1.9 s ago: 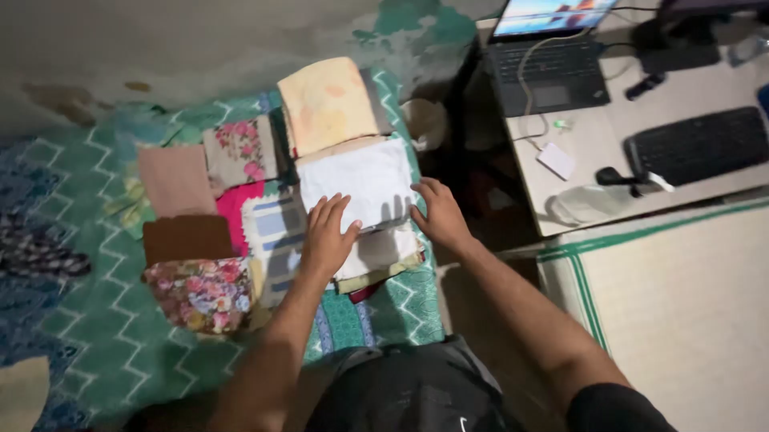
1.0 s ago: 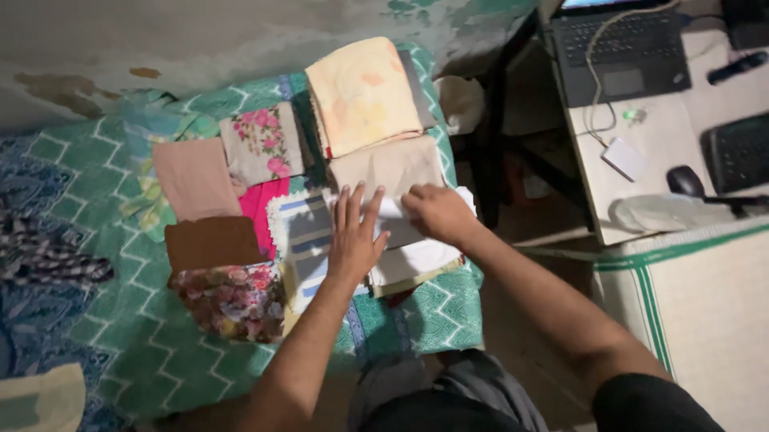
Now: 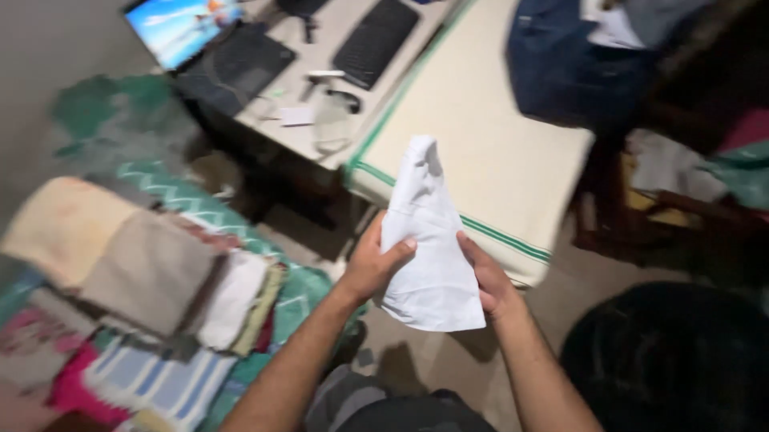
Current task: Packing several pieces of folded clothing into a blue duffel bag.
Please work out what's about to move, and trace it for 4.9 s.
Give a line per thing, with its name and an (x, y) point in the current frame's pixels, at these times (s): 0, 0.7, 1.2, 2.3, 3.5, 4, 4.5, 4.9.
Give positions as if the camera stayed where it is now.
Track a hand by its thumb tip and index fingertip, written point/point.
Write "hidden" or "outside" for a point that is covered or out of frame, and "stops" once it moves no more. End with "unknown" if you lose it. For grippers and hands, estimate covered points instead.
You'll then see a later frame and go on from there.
white folded cloth: (430, 246) (603, 270) (624, 193) outside (592, 23) (595, 1) stops
left hand: (412, 243)/(410, 220) (663, 269)/(662, 221) (692, 152)/(695, 122) outside (665, 10)/outside outside unknown
right hand: (458, 235)/(428, 239) (708, 290)/(712, 256) (727, 179)/(753, 150) outside (659, 8)/outside outside outside (649, 123)/(637, 122)

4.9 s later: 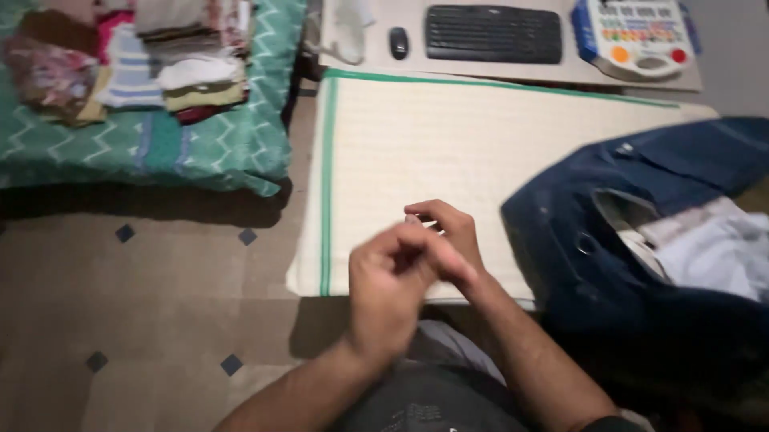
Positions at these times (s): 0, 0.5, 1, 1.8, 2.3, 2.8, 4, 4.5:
beige folded cloth: (171, 14) (171, 14) (171, 14) (171, 14) (209, 16) (201, 12) (140, 9) (226, 167)
left hand: (444, 251)/(447, 263) (270, 163)/(273, 159) (205, 134)/(208, 133) (122, 30)/(126, 32) (136, 3)/(139, 4) (141, 0)/outside outside (203, 96)/(217, 110)
right hand: (413, 217)/(412, 209) (291, 149)/(292, 146) (231, 108)/(235, 104) outside outside outside outside (204, 187)/(230, 162)

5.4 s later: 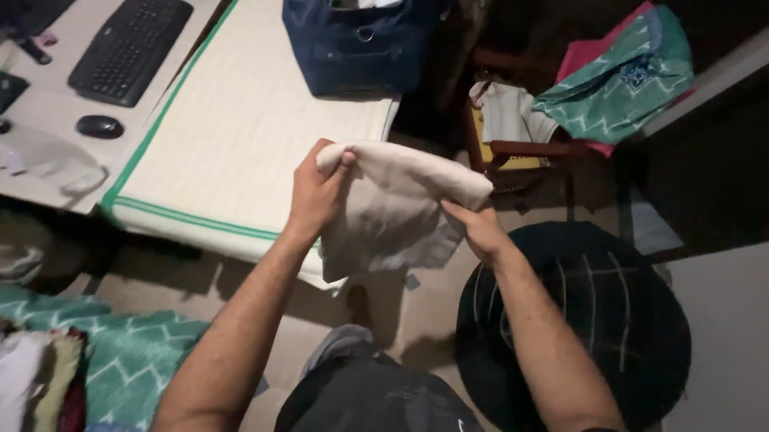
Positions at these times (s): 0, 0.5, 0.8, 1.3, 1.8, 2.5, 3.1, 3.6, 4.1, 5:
beige folded cloth: (396, 206) (501, 63) outside outside outside outside outside outside outside outside
blue duffel bag: (358, 42) (358, 42) (358, 42) (358, 42) (358, 42) outside outside outside outside outside
left hand: (354, 152)/(351, 159) (435, 84)/(434, 83) (476, 17)/(464, 8) outside outside outside outside outside outside outside
right hand: (446, 202)/(446, 185) (526, 35)/(519, 24) outside outside outside outside outside outside outside outside

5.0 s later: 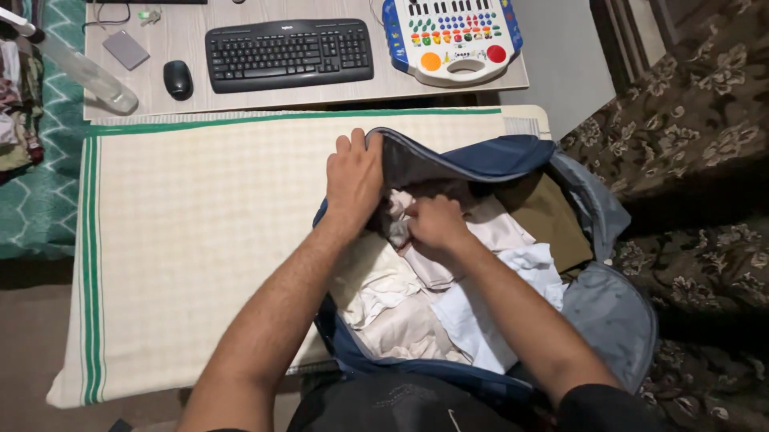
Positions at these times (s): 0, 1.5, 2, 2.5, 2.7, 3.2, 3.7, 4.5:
beige folded cloth: (421, 216) (130, 362) hidden hidden hidden hidden hidden hidden
blue duffel bag: (475, 266) (387, 236) (387, 236) (387, 236) (387, 236) hidden hidden hidden
left hand: (371, 164)/(373, 144) outside outside outside outside outside outside outside
right hand: (413, 222)/(407, 211) outside outside outside outside outside outside outside

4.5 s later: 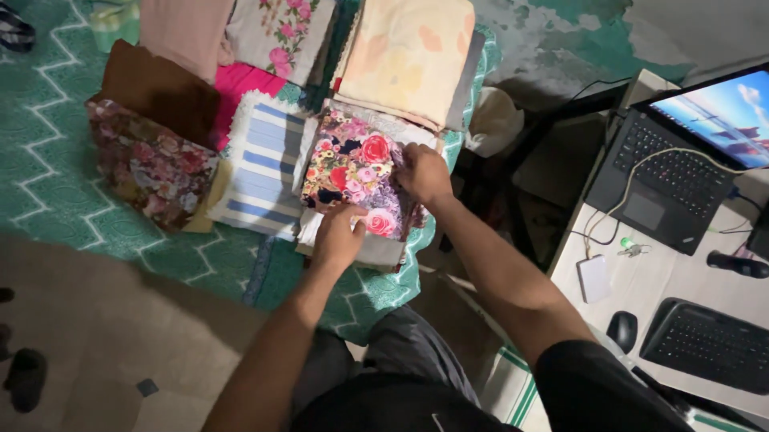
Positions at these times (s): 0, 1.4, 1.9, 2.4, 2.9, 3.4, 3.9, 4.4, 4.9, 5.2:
pink and purple floral cloth: (358, 172) (346, 228) (387, 162) (380, 157) (386, 161) (389, 157) (394, 160) (385, 212) (245, 244) (190, 219)
left hand: (361, 223)/(361, 212) (352, 245)/(334, 221) (377, 214)/(361, 192) (348, 194)/(347, 193) (355, 195)/(334, 189) (329, 169)/(315, 168) (358, 133)/(350, 134) (352, 225)/(344, 218) (163, 253)/(145, 245) (97, 214)/(71, 200)
right hand: (399, 167)/(404, 148) (377, 265)/(371, 240) (436, 155)/(441, 127) (374, 208)/(369, 183) (409, 166)/(405, 169) (387, 232)/(372, 207) (397, 218)/(385, 197) (406, 202)/(398, 180) (277, 249)/(273, 240) (224, 219)/(221, 208)

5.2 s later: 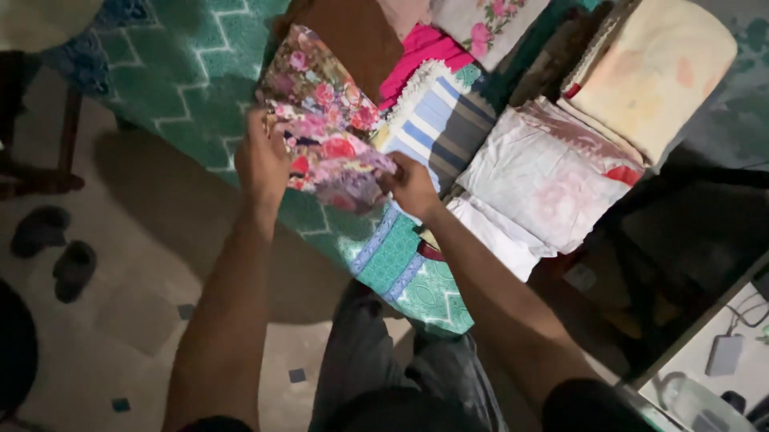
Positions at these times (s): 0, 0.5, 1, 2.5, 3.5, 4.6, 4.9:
pink and purple floral cloth: (330, 162) (316, 133) (316, 133) (316, 133) hidden hidden hidden
white cloth with faint pink print: (538, 182) (528, 191) (553, 180) (614, 356) outside outside outside
left hand: (280, 131)/(265, 109) (438, 186)/(431, 166) (496, 181)/(487, 170) (516, 267)/(516, 255) outside outside outside
right hand: (385, 177)/(384, 165) (477, 210)/(496, 173) (483, 217)/(514, 176) (698, 368)/(647, 320) outside outside outside

